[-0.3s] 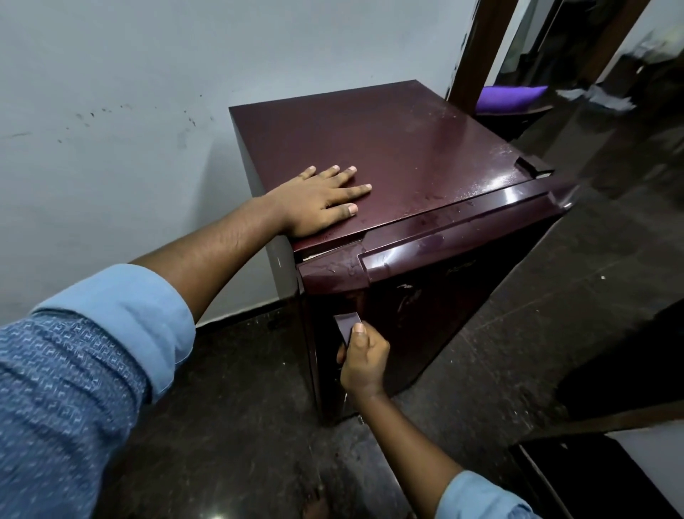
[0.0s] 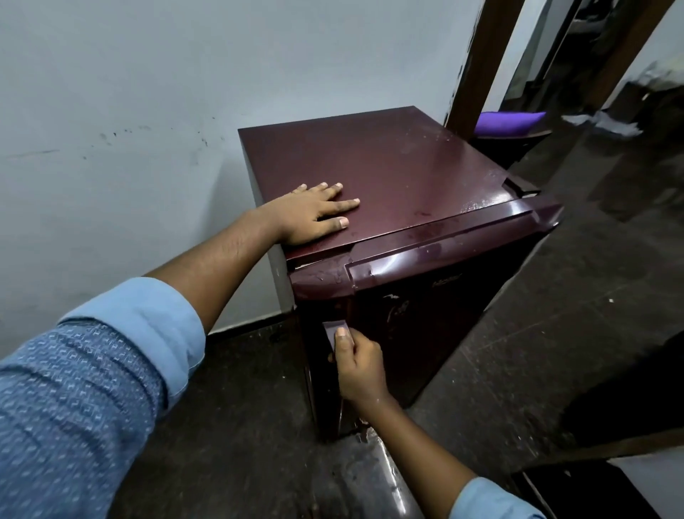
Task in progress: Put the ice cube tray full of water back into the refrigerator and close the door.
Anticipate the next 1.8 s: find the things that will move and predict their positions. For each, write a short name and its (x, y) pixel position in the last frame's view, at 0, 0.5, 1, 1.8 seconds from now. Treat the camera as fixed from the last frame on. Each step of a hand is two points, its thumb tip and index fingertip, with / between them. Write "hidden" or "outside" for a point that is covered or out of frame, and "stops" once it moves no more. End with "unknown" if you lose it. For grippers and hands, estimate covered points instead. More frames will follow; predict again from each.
maroon refrigerator door: (408, 316) (423, 333) (423, 340) (437, 350)
left hand: (344, 220)/(355, 200) (380, 248)/(336, 209) (356, 244)/(324, 224) (358, 248)/(328, 229)
right hand: (341, 329)/(334, 353) (404, 234)/(416, 226) (366, 237)/(370, 213) (380, 242)/(379, 219)

